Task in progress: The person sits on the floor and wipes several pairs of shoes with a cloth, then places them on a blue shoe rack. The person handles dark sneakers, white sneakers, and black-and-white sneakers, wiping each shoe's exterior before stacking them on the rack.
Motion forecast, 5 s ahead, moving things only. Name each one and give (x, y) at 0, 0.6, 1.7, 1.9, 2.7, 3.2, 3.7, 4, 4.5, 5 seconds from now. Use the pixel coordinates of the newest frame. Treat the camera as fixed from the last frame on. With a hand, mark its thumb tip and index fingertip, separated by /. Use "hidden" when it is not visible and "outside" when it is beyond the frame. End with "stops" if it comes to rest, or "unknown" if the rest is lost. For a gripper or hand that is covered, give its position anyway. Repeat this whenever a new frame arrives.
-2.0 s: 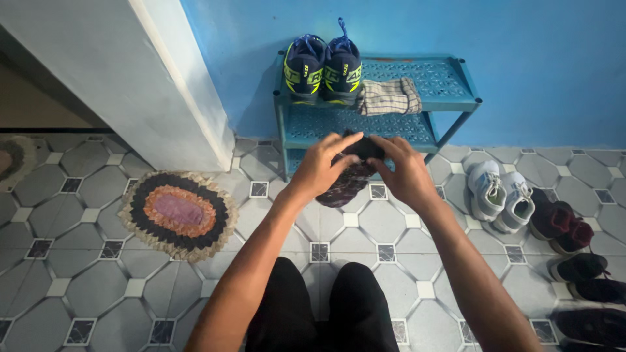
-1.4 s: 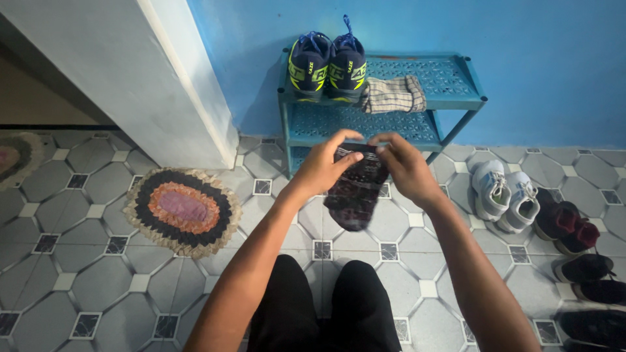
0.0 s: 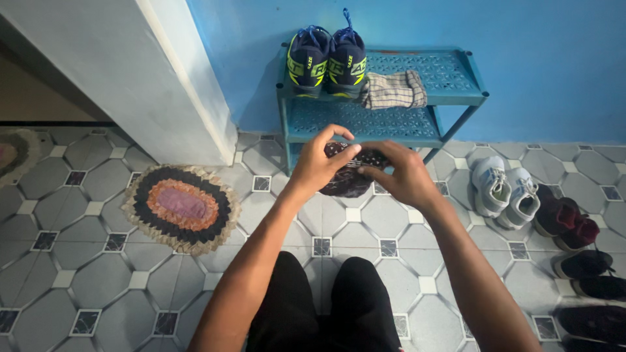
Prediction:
dark patterned sock: (350, 170) (369, 181) (372, 179) (373, 179) (365, 180) (373, 176) (366, 173) (370, 153) (374, 114) (397, 41)
left hand: (358, 149)/(350, 139) (361, 177)/(367, 149) (360, 175)/(368, 150) (358, 178)/(369, 141) (361, 186)/(361, 148) (363, 178)/(364, 148) (360, 168)/(353, 152) (351, 130)/(357, 144) (377, 123)/(367, 101) (393, 40)/(383, 34)
right hand: (362, 173)/(362, 146) (383, 150)/(374, 158) (374, 161)/(376, 166) (378, 154)/(374, 173) (369, 165)/(372, 163) (384, 153)/(374, 171) (364, 185)/(365, 146) (366, 168)/(375, 129) (375, 124)/(384, 104) (405, 49)/(404, 39)

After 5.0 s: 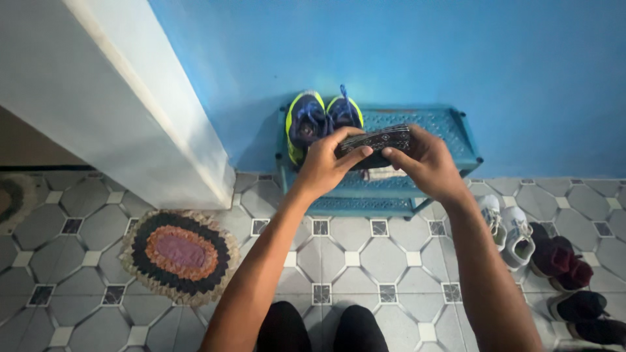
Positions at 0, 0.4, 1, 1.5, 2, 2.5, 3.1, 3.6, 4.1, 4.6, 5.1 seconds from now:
dark patterned sock: (377, 144) (390, 114) (379, 116) (368, 118) (349, 129) (348, 134) (349, 133) (352, 131) (343, 125) (334, 119) hidden
beige checked cloth: (383, 172) (383, 172) (383, 172) (383, 172) (383, 172) (383, 172) (383, 172) (383, 172) (383, 164) (386, 160) (397, 198)
left hand: (372, 151)/(364, 135) (356, 111)/(355, 110) (349, 139)/(354, 128) (349, 123)/(348, 132) (352, 124)/(353, 120) (352, 124)/(354, 119) (354, 123)/(354, 119) (359, 117)/(354, 115) (375, 105)/(373, 101) (383, 133)/(381, 123) (401, 205)/(375, 160)
right hand: (385, 152)/(385, 139) (400, 120)/(403, 95) (385, 127)/(383, 102) (372, 128)/(369, 107) (356, 140)/(347, 121) (357, 144)/(350, 137) (351, 145)/(352, 148) (356, 127)/(359, 143) (381, 155)/(409, 130) (378, 154)/(392, 145) (401, 205)/(404, 193)

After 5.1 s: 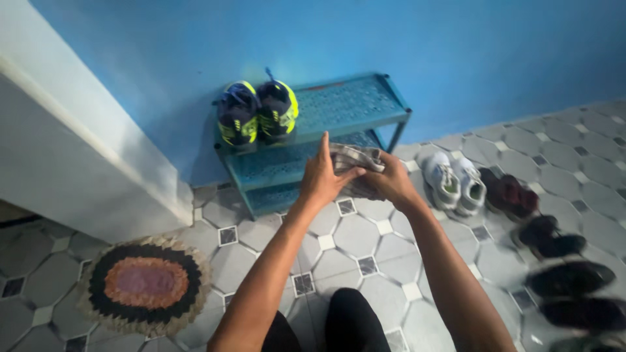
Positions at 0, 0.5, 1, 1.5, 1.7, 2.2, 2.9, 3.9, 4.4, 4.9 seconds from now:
beige checked cloth: (357, 166) (403, 251) (461, 251) (481, 229) (475, 222) (467, 213) (456, 229) (458, 265) (446, 265) (446, 279)
white sneaker with green insole: (441, 180) (441, 180) (441, 180) (441, 180) (441, 180) (445, 180) (443, 197) (420, 231) (418, 230) (424, 236)
white sneaker with green insole: (468, 186) (468, 186) (468, 186) (468, 186) (468, 186) (469, 185) (471, 205) (457, 232) (454, 231) (454, 240)
left hand: (362, 171)/(326, 134) (398, 237)/(401, 225) (438, 230)/(435, 212) (458, 218)/(454, 204) (456, 217)/(456, 203) (447, 212)/(456, 195) (435, 221)/(440, 216) (413, 258)/(416, 254) (409, 255)/(412, 251) (416, 260)/(417, 260)
right hand: (362, 172)/(362, 160) (396, 244)/(400, 226) (460, 249)/(462, 245) (482, 229)/(484, 222) (474, 229)/(482, 220) (469, 217)/(469, 209) (453, 234)/(456, 229) (448, 260)/(450, 251) (442, 258)/(442, 253) (452, 269)/(448, 276)

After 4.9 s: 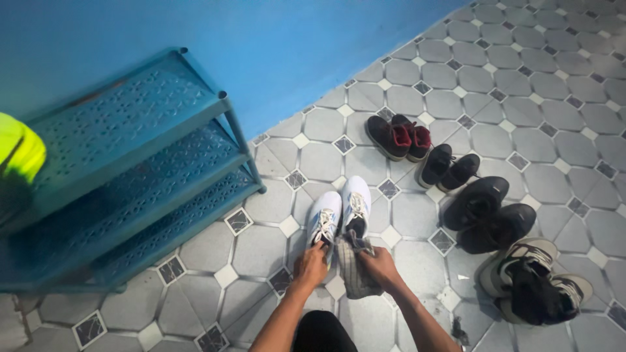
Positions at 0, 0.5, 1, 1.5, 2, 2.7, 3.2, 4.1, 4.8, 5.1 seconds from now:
beige checked cloth: (356, 268) (392, 257) (397, 272) (381, 284) (364, 262) (276, 261) (242, 303) (265, 221) (311, 178) (246, 265)
white sneaker with green insole: (324, 223) (326, 237) (326, 237) (327, 231) (318, 223) (280, 200) (250, 225) (228, 275) (225, 284) (221, 293)
black socks: (355, 229) (357, 237) (374, 241) (384, 253) stops
left hand: (323, 255)/(326, 253) (370, 253)/(372, 242) (382, 267)/(382, 259) (330, 280)/(321, 259) (317, 252)/(309, 244) (269, 263)/(260, 246) (228, 284)/(225, 267) (220, 328)/(212, 298) (211, 343)/(196, 328) outside/(189, 328)
right hand: (361, 251)/(361, 259) (410, 251)/(402, 253) (406, 264)/(402, 271) (391, 276)/(388, 282) (364, 257)/(361, 258) (298, 273)/(275, 237) (265, 333)/(239, 297) (270, 235)/(266, 213) (319, 183)/(308, 163) (262, 279)/(242, 256)

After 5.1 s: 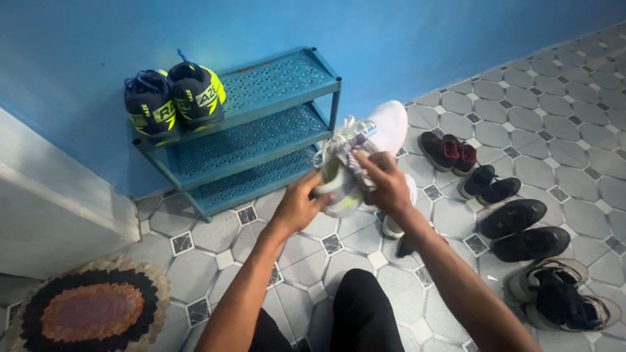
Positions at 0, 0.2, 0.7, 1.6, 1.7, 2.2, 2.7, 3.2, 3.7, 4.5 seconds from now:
beige checked cloth: (358, 164) (395, 129) (381, 139) (390, 125) (364, 142) (371, 141) (381, 150) (374, 157) (328, 178) (368, 166)
white sneaker with green insole: (364, 154) (360, 162) (358, 160) (350, 157) (347, 153) (341, 167) (344, 175) (341, 183) (340, 197) (345, 161)
left hand: (337, 195)/(331, 180) (337, 203)/(326, 194) (336, 207)/(330, 191) (320, 201)/(318, 201) (318, 196)/(319, 198) (320, 201)/(316, 203) (316, 206)/(311, 208) (311, 208)/(306, 212) (307, 214)/(306, 214) (337, 196)/(325, 188)
right hand: (363, 179)/(361, 155) (400, 137)/(405, 118) (383, 154)/(384, 130) (393, 137)/(388, 125) (375, 152)/(365, 141) (378, 154)/(378, 144) (380, 150)/(382, 140) (362, 158)/(374, 149) (337, 186)/(329, 172) (363, 172)/(364, 158)

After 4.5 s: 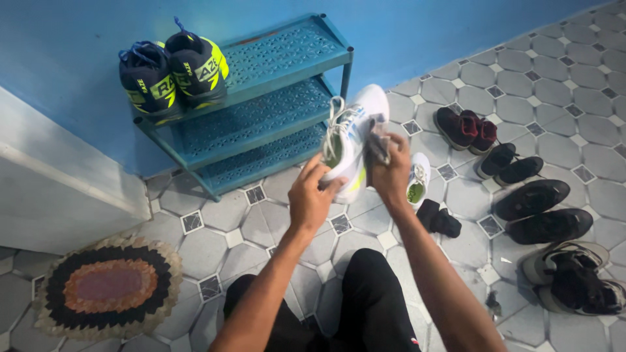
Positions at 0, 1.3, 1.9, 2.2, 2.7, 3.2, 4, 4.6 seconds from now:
beige checked cloth: (378, 145) (387, 173) (385, 184) (396, 157) (391, 165) (416, 172) (372, 197) (361, 228)
white sneaker with green insole: (352, 140) (341, 140) (352, 141) (355, 144) (351, 145) (344, 134) (367, 152) (356, 155)
left hand: (344, 177)/(331, 169) (335, 162)/(345, 168) (331, 171)/(345, 169) (333, 176)/(348, 174) (330, 180)/(343, 175) (328, 191)/(324, 183) (335, 208)/(329, 197) (339, 203)/(335, 196)
right hand: (372, 152)/(374, 137) (379, 182)/(373, 174) (375, 195)/(386, 179) (386, 161)/(384, 155) (378, 170)/(379, 162) (436, 157)/(425, 168) (392, 170)/(379, 172) (350, 191)/(348, 193)

